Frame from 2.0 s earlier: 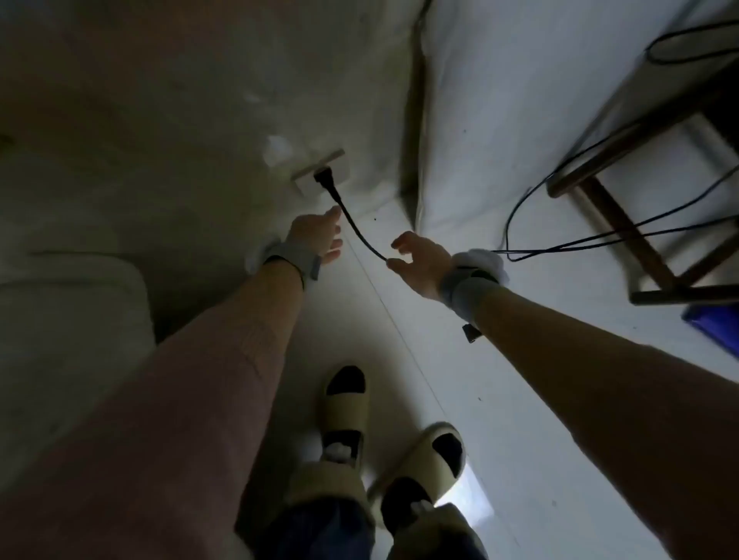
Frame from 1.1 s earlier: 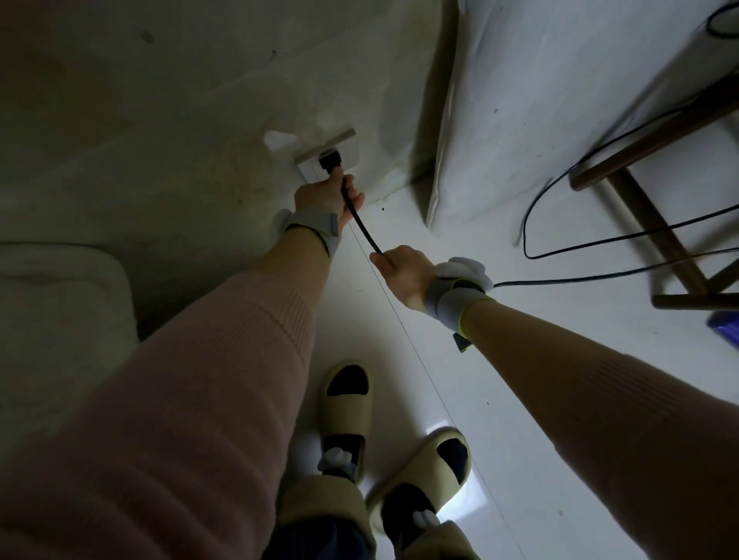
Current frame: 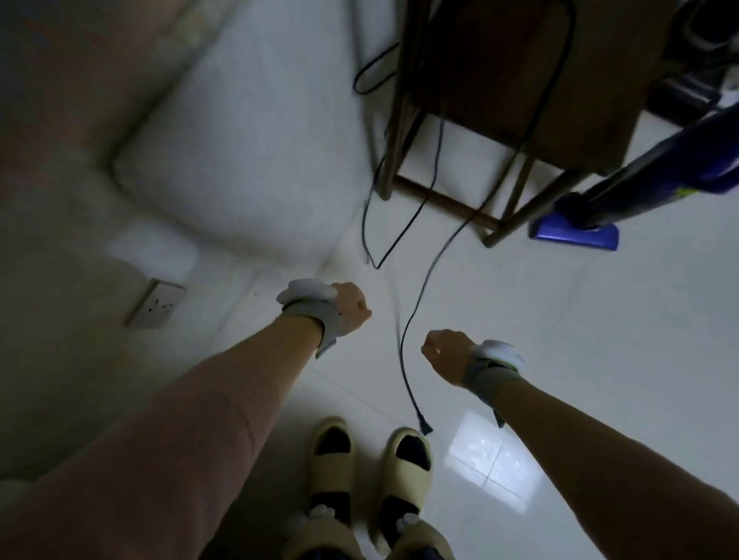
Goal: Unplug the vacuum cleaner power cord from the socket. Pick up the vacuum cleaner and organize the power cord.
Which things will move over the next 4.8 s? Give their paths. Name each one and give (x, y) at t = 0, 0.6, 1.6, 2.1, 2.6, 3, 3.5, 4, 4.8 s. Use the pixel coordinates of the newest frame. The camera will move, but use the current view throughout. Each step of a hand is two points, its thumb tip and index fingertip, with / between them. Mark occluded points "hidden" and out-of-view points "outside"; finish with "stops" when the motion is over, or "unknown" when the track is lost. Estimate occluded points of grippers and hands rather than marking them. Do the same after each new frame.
blue stick vacuum cleaner: (652, 179) (652, 179) hidden hidden hidden outside outside hidden hidden
black power cord with plug: (423, 289) (423, 289) (423, 289) (423, 289) (423, 289) (423, 289) (711, 79) outside outside

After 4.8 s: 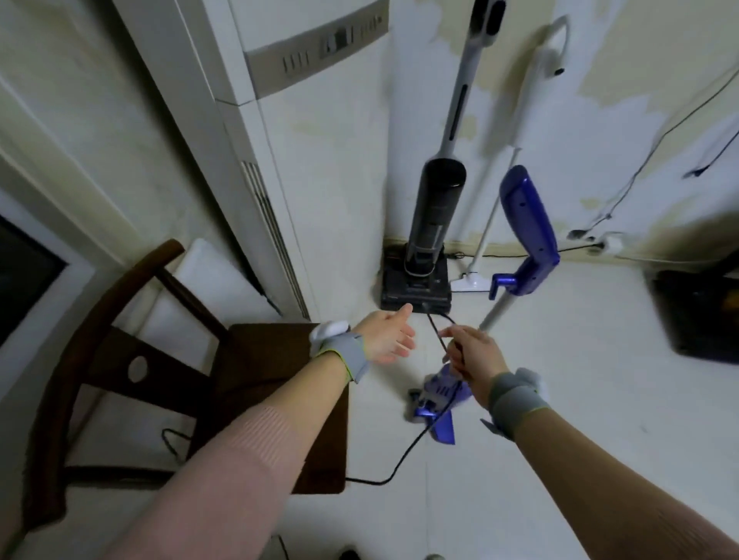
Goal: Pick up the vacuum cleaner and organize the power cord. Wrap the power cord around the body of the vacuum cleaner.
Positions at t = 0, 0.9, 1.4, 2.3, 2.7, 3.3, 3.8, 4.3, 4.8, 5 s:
blue stick vacuum cleaner: (494, 315) (529, 320) (534, 313) (533, 312) (532, 315) (507, 338) (480, 346) (483, 348) (486, 348) (488, 341)
black power cord with plug: (454, 393) (533, 310) (629, 293) (613, 261) (673, 278) (542, 352) (470, 394) (479, 391) (480, 364) (497, 364)
left hand: (411, 304)/(417, 339) (469, 274)/(469, 284) (508, 276)/(513, 281) (482, 227)/(492, 248) (495, 258)/(504, 275) (457, 355)/(470, 361) (434, 389)/(443, 394) (441, 385)/(448, 387) (432, 352)/(437, 349) (444, 331)/(440, 335)
right hand: (452, 330)/(440, 338) (516, 272)/(517, 257) (515, 280)/(514, 259) (504, 279)/(509, 266) (503, 278)/(510, 267) (486, 336)/(487, 320) (463, 348)/(467, 346) stops

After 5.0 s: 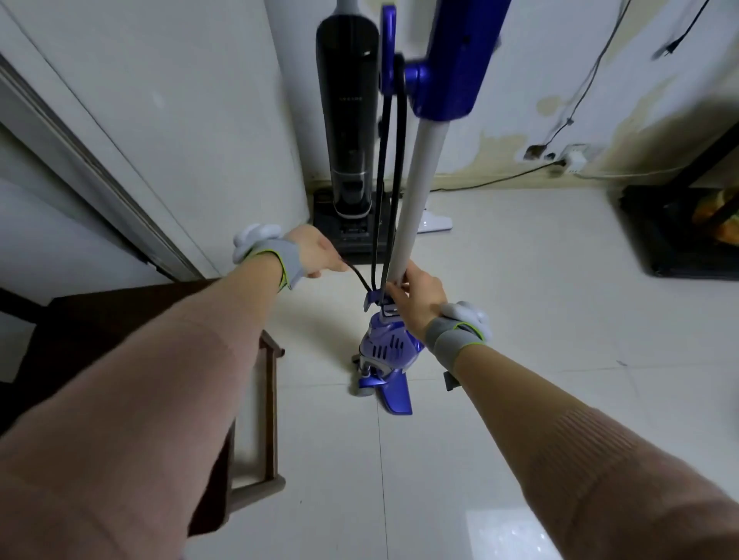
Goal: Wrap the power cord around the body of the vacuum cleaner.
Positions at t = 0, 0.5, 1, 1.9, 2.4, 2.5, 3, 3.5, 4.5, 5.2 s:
blue stick vacuum cleaner: (402, 252) (399, 235) (398, 239) (409, 255) (395, 274) (394, 275) (393, 269) (398, 255) (398, 247) (407, 217)
black power cord with plug: (373, 260) (340, 196) (359, 165) (387, 222) (356, 308) (362, 316) (372, 285) (379, 262) (378, 230) (372, 171)
left hand: (350, 260)/(344, 267) (293, 56)/(289, 82) outside/(346, 8) (358, 235)/(395, 257) (331, 366)/(359, 376) (340, 371)/(366, 372) (355, 353)/(359, 377) (367, 343)/(382, 347) (344, 246)/(342, 261) (325, 42)/(352, 66)
right hand: (387, 282)/(394, 281) (400, 182)/(398, 172) (387, 161)/(407, 153) (395, 179)/(408, 194) (360, 329)/(387, 262) (357, 323)/(385, 264) (369, 334)/(383, 266) (370, 278)/(386, 274) (372, 271)/(386, 272) (439, 113)/(449, 75)

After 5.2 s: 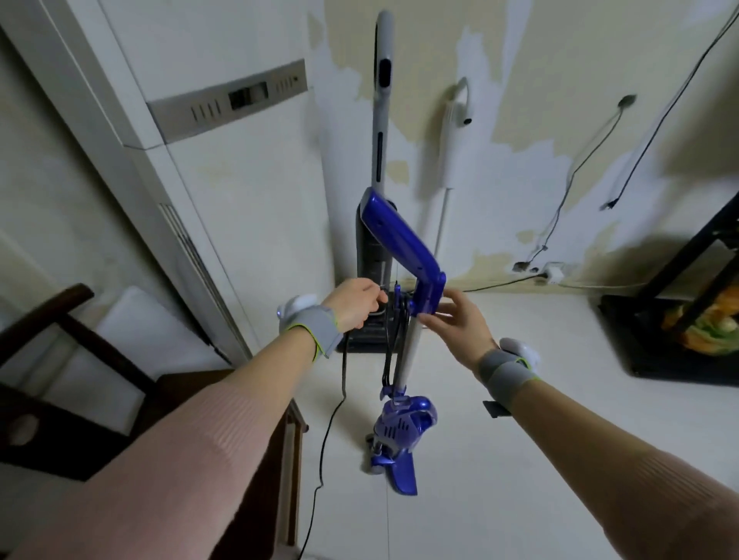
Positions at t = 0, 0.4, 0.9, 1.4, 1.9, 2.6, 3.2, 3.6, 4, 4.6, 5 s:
blue stick vacuum cleaner: (405, 360) (406, 359) (401, 365) (398, 382) (401, 369) (407, 366) (409, 358) (405, 363) stops
black power cord with plug: (390, 341) (393, 343) (389, 339) (385, 368) (388, 364) (390, 350) (395, 351) (391, 349) (394, 347) (395, 353) (390, 357)
left hand: (373, 285)/(384, 302) (385, 269)/(396, 286) (382, 344)/(400, 352) (372, 421)/(385, 417) (383, 411)/(397, 428) (368, 411)/(377, 415) (364, 345)/(367, 362) (360, 283)/(369, 300) (376, 282)/(392, 293) (396, 272)/(412, 291) (389, 300)/(406, 312)
right hand: (419, 318)/(425, 298) (411, 302)/(416, 290) (407, 299)/(413, 290) (402, 398)/(400, 368) (380, 379)/(393, 371) (390, 376)/(399, 372) (392, 369)/(398, 367) (406, 338)/(416, 322) (413, 297)/(425, 284) stops

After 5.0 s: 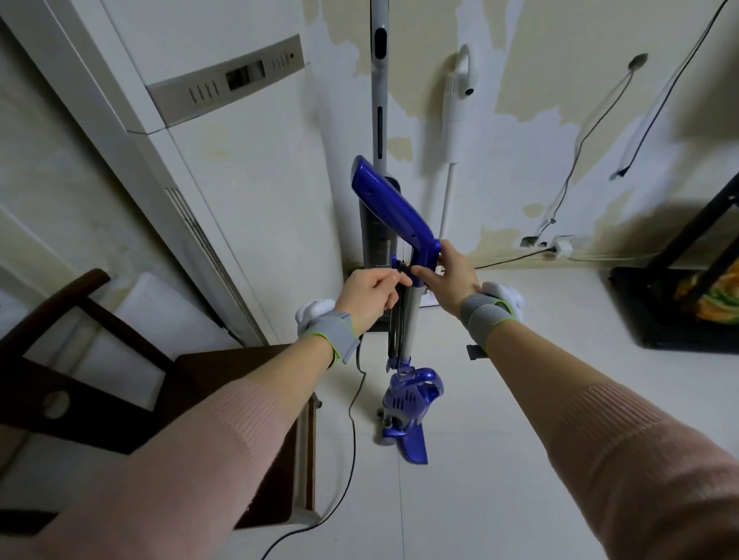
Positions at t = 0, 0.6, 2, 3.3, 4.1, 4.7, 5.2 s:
black power cord with plug: (394, 326) (393, 331) (401, 325) (392, 315) (397, 312) (394, 320) (397, 302)
left hand: (390, 271)/(408, 282) (369, 384)/(384, 403) (385, 404)/(389, 420) (372, 271)/(378, 284) (386, 241)/(402, 253) (386, 291)/(406, 298) (419, 323)/(424, 341)
right hand: (413, 266)/(423, 254) (415, 331)/(416, 313) (392, 344)/(403, 338) (390, 314)/(414, 292) (413, 261)/(426, 252) (410, 257)/(419, 249) (410, 248)/(418, 239)

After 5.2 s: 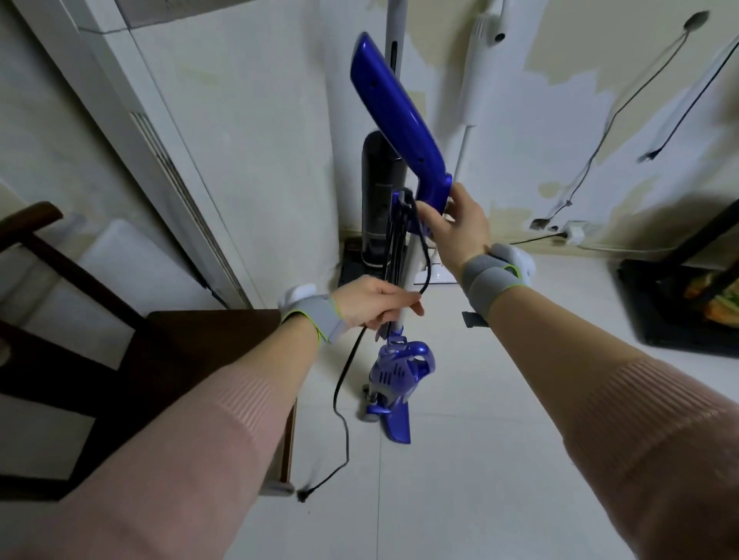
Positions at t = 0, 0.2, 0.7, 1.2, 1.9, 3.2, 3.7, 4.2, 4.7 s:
blue stick vacuum cleaner: (404, 289) (403, 296) (397, 300) (399, 318) (404, 318) (401, 310) (399, 303) (399, 300) (389, 301)
black power cord with plug: (394, 266) (391, 283) (384, 288) (386, 300) (391, 308) (386, 295) (384, 285) (384, 285) (375, 287)
left hand: (418, 293)/(422, 315) (404, 249)/(426, 248) (370, 319)/(374, 334) (373, 351)/(387, 366) (367, 390)/(379, 408) (347, 264)/(352, 281) (354, 190)/(371, 209) (384, 185)/(395, 208) (371, 196)/(382, 216)
right hand: (416, 201)/(427, 192) (414, 200)/(427, 190) (402, 200)/(417, 191) (412, 293)/(411, 278) (382, 331)/(394, 326) (393, 309)/(428, 275) (408, 226)/(425, 212) (408, 223)/(423, 206) (384, 223)/(404, 207)

